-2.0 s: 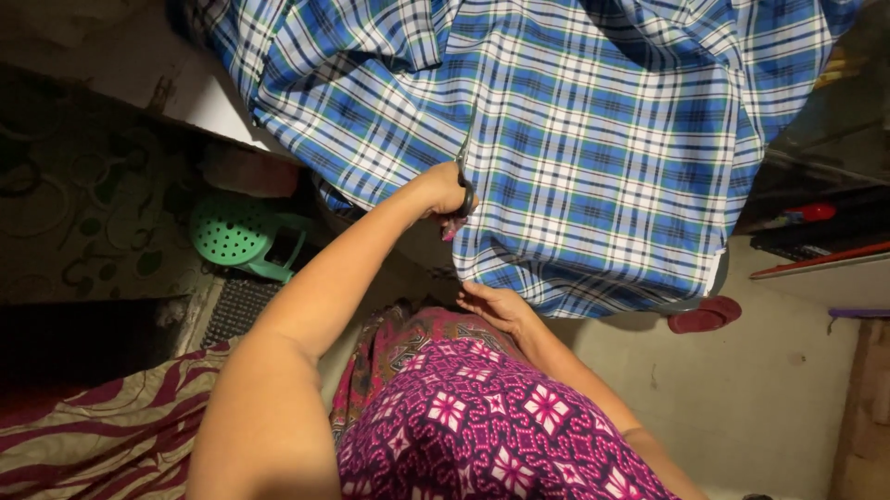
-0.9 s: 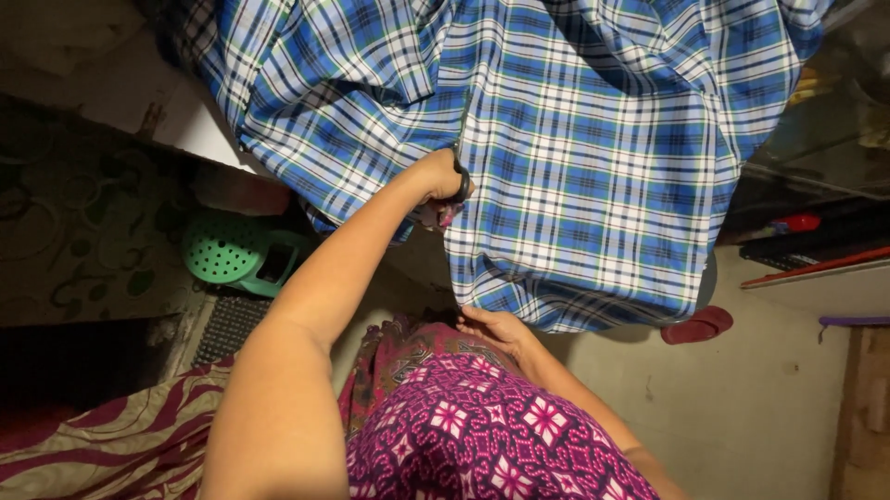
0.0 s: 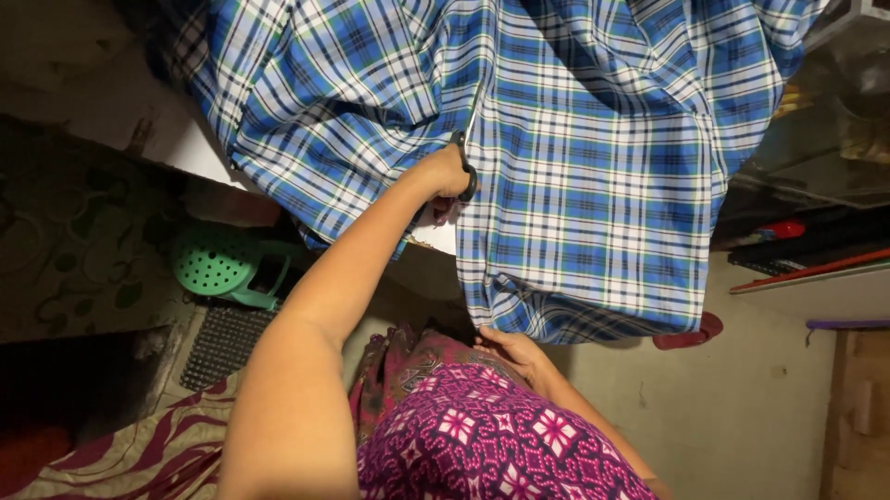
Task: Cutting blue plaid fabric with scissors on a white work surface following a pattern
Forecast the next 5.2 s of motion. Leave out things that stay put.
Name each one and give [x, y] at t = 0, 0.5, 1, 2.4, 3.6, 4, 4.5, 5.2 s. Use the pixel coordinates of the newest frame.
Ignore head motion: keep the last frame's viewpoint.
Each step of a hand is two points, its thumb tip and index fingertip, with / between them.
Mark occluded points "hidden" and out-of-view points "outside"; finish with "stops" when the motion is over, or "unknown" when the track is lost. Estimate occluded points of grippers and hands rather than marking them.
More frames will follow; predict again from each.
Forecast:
scissors with black and pink handles: [466, 153] [470, 145] [472, 132] [476, 91] [471, 80] [437, 83] [334, 62] [354, 69]
blue plaid fabric: [542, 153] [539, 150] [541, 142] [543, 119] [542, 119] [539, 96] [512, 99] [482, 108]
left hand: [475, 186]/[457, 167] [471, 175]/[457, 154] [473, 157]/[459, 137] [463, 105]/[463, 113] [469, 106]/[465, 116] [424, 133]/[419, 104] [338, 115]/[322, 81] [347, 120]/[347, 70]
right hand: [484, 330]/[477, 336] [479, 327]/[474, 337] [481, 324]/[476, 335] [490, 319]/[487, 330] [503, 318]/[503, 328] [601, 274]/[601, 251] [638, 189]/[626, 165] [542, 103]/[568, 71]

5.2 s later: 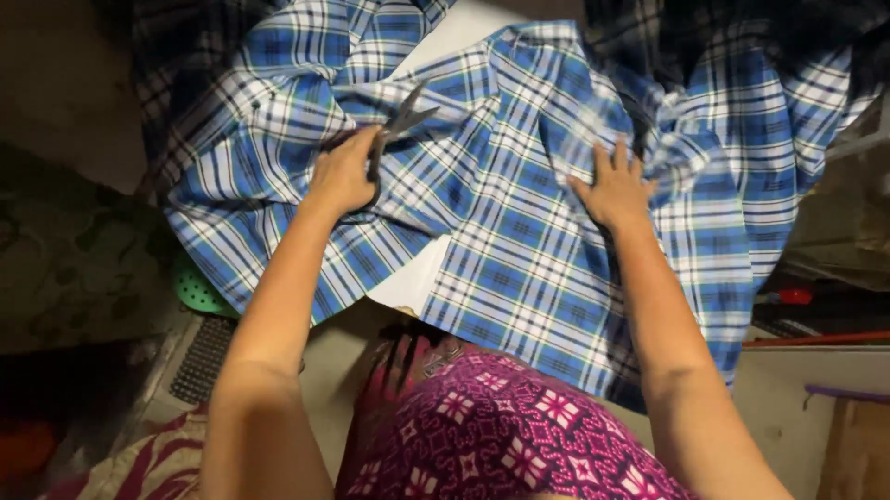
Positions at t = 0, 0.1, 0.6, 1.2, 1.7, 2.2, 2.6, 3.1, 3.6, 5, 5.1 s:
scissors with black and pink handles: [387, 135] [379, 140] [408, 293] [429, 271] [449, 256] [447, 255] [463, 239] [473, 223] [483, 207] [500, 178] [503, 175]
blue plaid fabric: [508, 181] [505, 180] [500, 188] [501, 190] [504, 196] [503, 192] [509, 185] [514, 178] [515, 170] [534, 156] [535, 153]
left hand: [373, 182]/[379, 134] [370, 190]/[370, 139] [398, 352]/[397, 311] [409, 313]/[408, 287] [429, 293]/[429, 276] [441, 307]/[430, 277] [465, 299]/[446, 278] [476, 272]/[454, 254] [485, 248]/[468, 238] [499, 214]/[489, 211] [501, 212]/[494, 204]
right hand: [568, 181]/[597, 150] [588, 188]/[621, 160] [478, 186]/[474, 155] [425, 213]/[433, 198] [479, 176]/[481, 168] [524, 201]/[532, 185] [521, 203]/[534, 184] [521, 203]/[535, 179] [523, 196]/[538, 166] [577, 62]/[581, 39] [562, 37]/[563, 28]

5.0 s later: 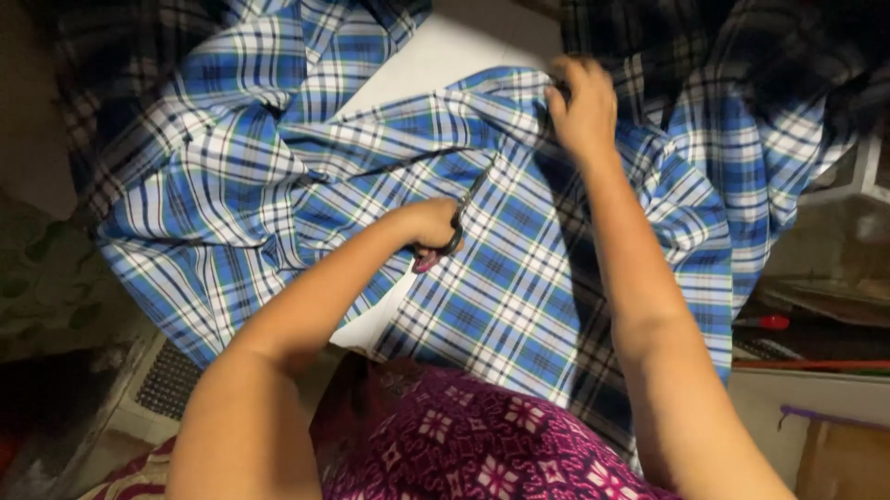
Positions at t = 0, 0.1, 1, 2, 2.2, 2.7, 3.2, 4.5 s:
scissors with black and pink handles: [462, 212] [463, 211] [381, 172] [142, 4] [216, 27] [380, 78] [366, 113] [424, 220]
blue plaid fabric: [501, 187] [502, 183] [504, 147] [480, 125] [484, 129] [489, 142] [483, 141] [468, 159]
left hand: [459, 251]/[449, 247] [460, 251]/[454, 240] [348, 232]/[373, 184] [134, 55]/[118, 21] [126, 61]/[79, 32] [339, 123]/[365, 83] [343, 142]/[355, 113] [427, 259]/[418, 247]
right hand: [546, 93]/[551, 69] [532, 66]/[534, 55] [523, 39]/[533, 16] [458, 22]/outside [544, 52]/[542, 39] outside [495, 92]/[511, 50] [463, 218]/[464, 213]

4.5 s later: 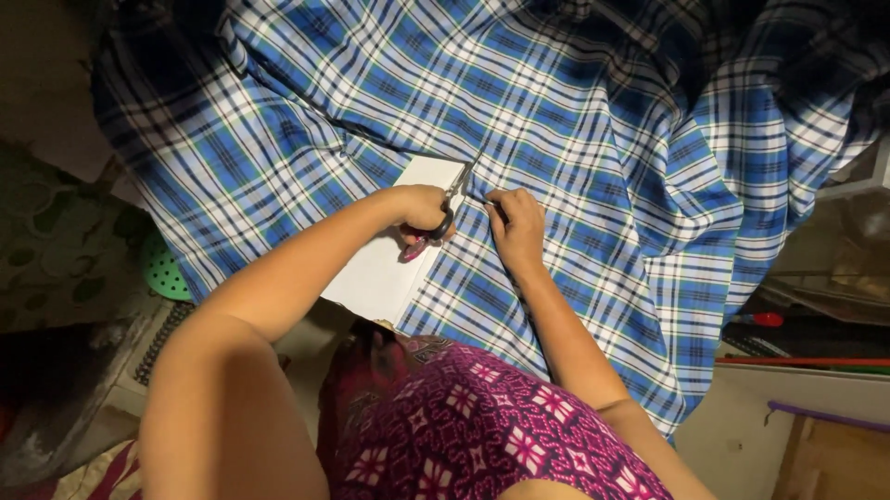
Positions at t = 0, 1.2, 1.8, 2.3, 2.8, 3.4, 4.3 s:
scissors with black and pink handles: [448, 206] [462, 195] [472, 175] [471, 172] [475, 163] [481, 156] [497, 140]
blue plaid fabric: [494, 146] [509, 144] [523, 136] [523, 136] [527, 140] [531, 148] [536, 153]
left hand: [450, 244]/[440, 232] [475, 222]/[467, 212] [486, 202]/[480, 198] [481, 196]/[479, 192] [485, 188]/[484, 182] [487, 185]/[487, 182] [504, 170]/[499, 169]
right hand: [486, 205]/[487, 200] [489, 210]/[481, 201] [492, 212]/[483, 207] [492, 213]/[484, 209] [489, 226]/[482, 221] [483, 245]/[474, 241] [477, 264]/[471, 257]

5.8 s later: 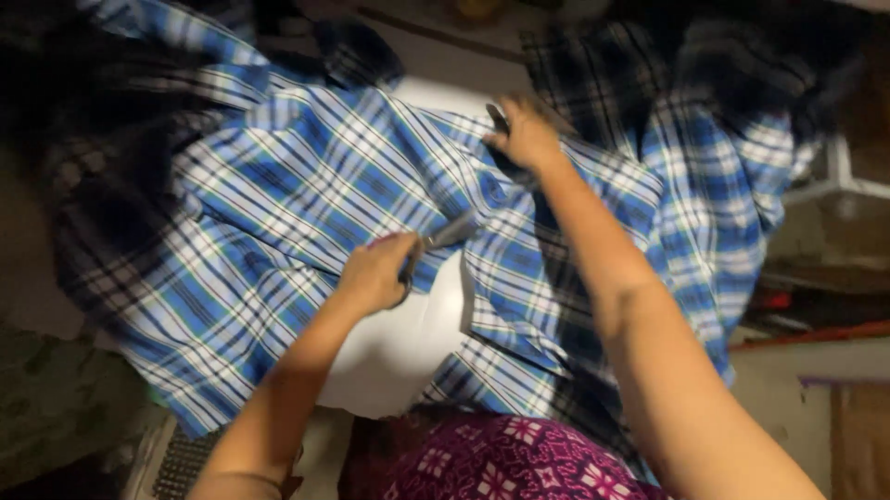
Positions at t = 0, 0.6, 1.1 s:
scissors with black and pink handles: [424, 246] [395, 253] [442, 275]
blue plaid fabric: [480, 201] [462, 192] [485, 191]
left hand: [399, 280]/[415, 249] [416, 297]/[408, 263] [457, 295]/[451, 291]
right hand: [491, 135]/[496, 104] [472, 200]/[477, 184] [497, 252]/[496, 230]

